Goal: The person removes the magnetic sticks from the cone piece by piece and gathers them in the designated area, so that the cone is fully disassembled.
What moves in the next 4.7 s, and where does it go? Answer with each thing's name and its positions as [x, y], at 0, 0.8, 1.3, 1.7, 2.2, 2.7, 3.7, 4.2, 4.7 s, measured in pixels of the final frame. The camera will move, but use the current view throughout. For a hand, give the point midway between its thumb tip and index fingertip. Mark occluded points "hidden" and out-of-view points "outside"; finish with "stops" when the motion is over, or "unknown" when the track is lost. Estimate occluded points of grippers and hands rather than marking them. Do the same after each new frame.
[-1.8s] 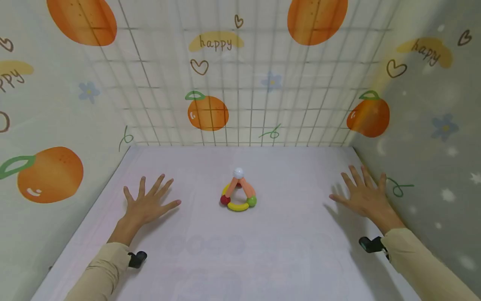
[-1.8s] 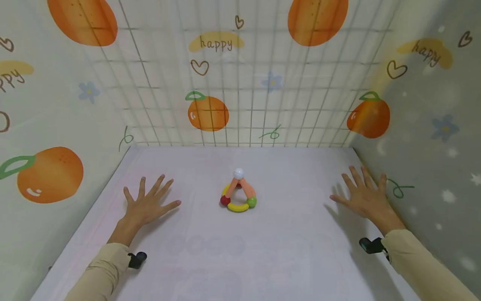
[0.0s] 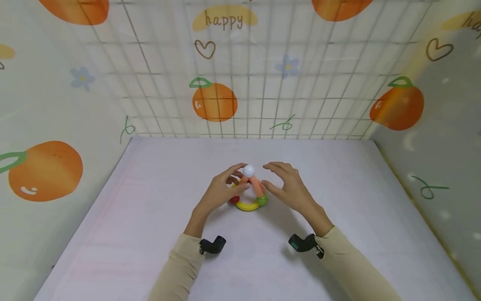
white magnetic ball: [249, 171] [249, 170] [252, 168] [273, 166] [289, 169] [289, 173] hidden hidden hidden
right hand: [261, 175] [246, 173] [249, 171] [270, 167] [286, 170] [287, 173] [270, 174] [248, 180] [258, 181]

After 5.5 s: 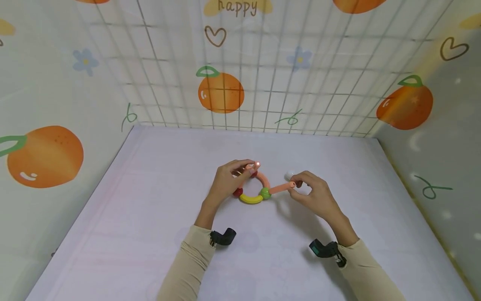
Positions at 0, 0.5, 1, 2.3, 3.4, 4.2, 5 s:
straight pink magnetic stick: [245, 176] [248, 175] [247, 174] [245, 172] [232, 172] [226, 178] [222, 185]
left hand: [253, 167] [253, 167] [252, 166] [240, 169] [220, 172] [209, 177] [206, 185]
right hand: [288, 186] [294, 194] [293, 198] [262, 191] stops

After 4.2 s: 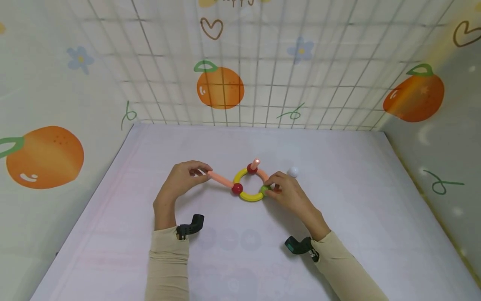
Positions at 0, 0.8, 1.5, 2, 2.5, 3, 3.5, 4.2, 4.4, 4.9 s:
straight pink magnetic stick: [220, 179] [218, 186] [211, 183] stops
straight pink magnetic stick: [255, 165] [255, 165] [255, 165] [255, 165] [251, 165] [257, 166] [276, 147] [303, 166] [305, 171] [301, 177]
left hand: [209, 175] [206, 183] [231, 166] [254, 167] [250, 169] stops
right hand: [262, 191] [262, 190] [264, 170] [257, 164] [251, 167] [258, 166] [282, 146] [310, 165] [312, 170] [310, 176]

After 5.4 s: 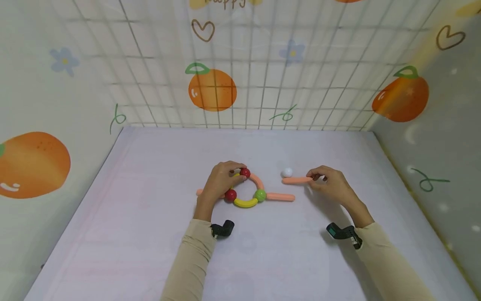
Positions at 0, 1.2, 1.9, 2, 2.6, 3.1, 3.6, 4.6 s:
straight pink magnetic stick: [280, 196] [280, 196] [284, 198] [284, 198] [286, 202] [300, 190] [304, 186] [300, 187]
left hand: [245, 173] [259, 193] stops
right hand: [307, 180] [288, 191] [286, 199] [286, 200] [293, 203] [305, 192] [308, 188] [305, 187]

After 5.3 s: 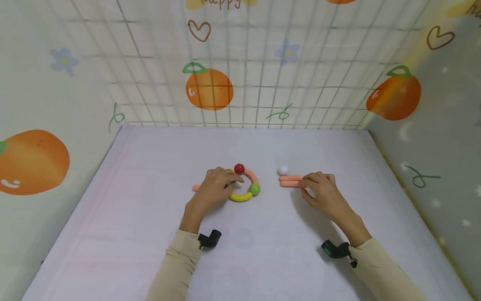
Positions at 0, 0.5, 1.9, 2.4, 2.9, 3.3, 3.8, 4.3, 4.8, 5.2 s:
straight pink magnetic stick: [197, 188] [214, 195] [253, 199] [253, 200] [279, 191] [294, 185] [293, 187] [292, 189] [291, 192] [296, 192]
green magnetic ball: [254, 190] [253, 181] [220, 171] [221, 171] [217, 170] stops
red magnetic ball: hidden [227, 191] [242, 185] stops
curved yellow magnetic stick: [240, 198] [242, 193] [230, 171] stops
curved yellow magnetic stick: [226, 173] [224, 175] [234, 200] hidden hidden hidden hidden hidden hidden [229, 198]
curved pink magnetic stick: [252, 176] [244, 170] [210, 178] stops
left hand: [237, 184] [225, 186] [241, 186] [241, 185] [238, 183] [238, 184] [238, 183] [237, 183] [237, 183] [229, 180]
right hand: [299, 189] [290, 195] [260, 205] [262, 208] [287, 195] [301, 188] [301, 189] [299, 189] [298, 191] [283, 192]

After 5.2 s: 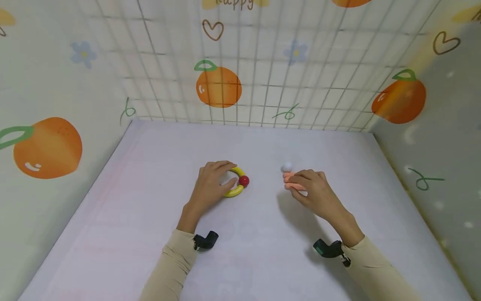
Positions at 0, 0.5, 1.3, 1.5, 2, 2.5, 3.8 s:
red magnetic ball: [243, 181] [243, 181] [246, 179] [246, 179] [253, 178] [267, 166] [302, 162]
left hand: [235, 175] [221, 181] [221, 190] stops
right hand: [287, 188] [259, 182] [243, 179] [243, 180] [249, 180] [266, 167] [301, 163]

